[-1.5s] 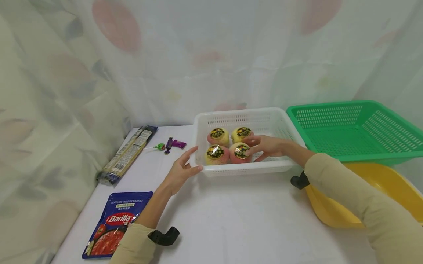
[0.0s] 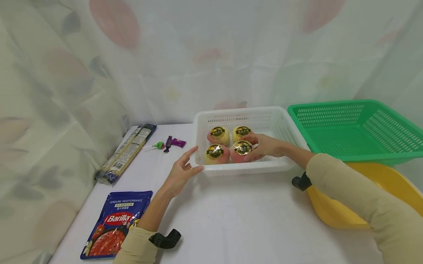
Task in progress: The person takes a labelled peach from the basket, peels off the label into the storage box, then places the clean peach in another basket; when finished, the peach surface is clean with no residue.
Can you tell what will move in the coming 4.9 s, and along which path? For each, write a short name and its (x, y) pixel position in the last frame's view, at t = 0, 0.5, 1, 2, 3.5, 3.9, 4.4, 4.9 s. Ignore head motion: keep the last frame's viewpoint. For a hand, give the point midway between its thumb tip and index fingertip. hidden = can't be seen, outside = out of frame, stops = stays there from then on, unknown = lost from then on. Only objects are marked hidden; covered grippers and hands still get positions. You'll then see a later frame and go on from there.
pink and yellow peach: (242, 153) (247, 137) (245, 179) (245, 204) stops
black and yellow fruit sticker: (243, 148) (250, 132) (250, 175) (247, 201) (246, 198) (247, 198) (246, 198) (249, 193)
left hand: (195, 157) (195, 157) (195, 156) (179, 144) (239, 198) stops
right hand: (238, 149) (244, 135) (243, 176) (240, 201) (250, 184) (251, 189) (247, 194) (250, 188)

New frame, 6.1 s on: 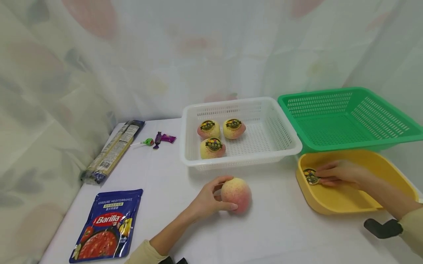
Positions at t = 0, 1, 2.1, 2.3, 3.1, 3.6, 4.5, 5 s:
pink and yellow peach: (236, 196) (236, 196) (236, 196) (237, 196) (236, 197) (236, 197) (242, 194) (285, 137)
left hand: (231, 192) (231, 193) (231, 192) (231, 192) (207, 167) (171, 147) (181, 152) (181, 152)
right hand: (314, 176) (316, 172) (247, 185) (237, 185) (232, 188) (232, 187) (240, 184) (288, 129)

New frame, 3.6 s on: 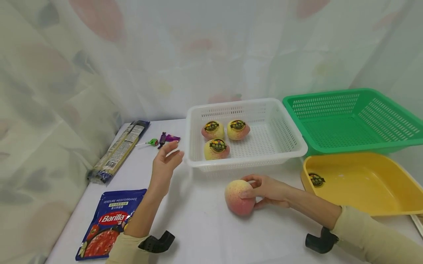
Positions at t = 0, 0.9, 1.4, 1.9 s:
pink and yellow peach: (240, 198) (246, 195) (290, 138) (317, 107)
left hand: (175, 148) (185, 153) stops
right hand: (236, 189) (244, 185) (292, 130) (320, 99)

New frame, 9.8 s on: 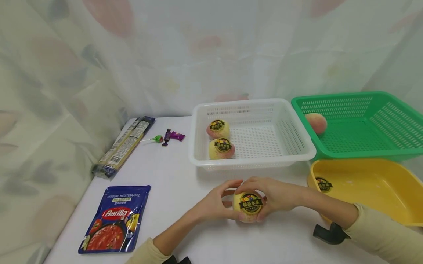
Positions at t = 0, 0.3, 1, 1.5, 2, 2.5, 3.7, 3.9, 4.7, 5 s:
black and yellow fruit sticker: (251, 204) (251, 203) (251, 202) (251, 202) (252, 200) (298, 168) (333, 202) stops
right hand: (241, 208) (243, 206) (259, 190) (254, 197) (255, 197) (305, 168) (336, 203) (340, 199) (288, 181) (258, 189)

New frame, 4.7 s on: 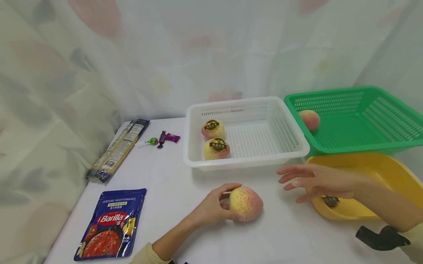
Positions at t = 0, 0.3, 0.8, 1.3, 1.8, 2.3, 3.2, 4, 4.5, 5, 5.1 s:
speckled yellow and pink peach: (246, 204) (246, 205) (246, 205) (245, 205) (245, 206) (250, 196) (329, 121) (324, 139) stops
left hand: (238, 201) (238, 202) (238, 201) (182, 149) (184, 151) stops
right hand: (283, 179) (253, 188) (240, 197) (240, 198) (239, 197) (247, 187) (331, 113) (320, 132) (321, 134) (331, 115) (329, 105)

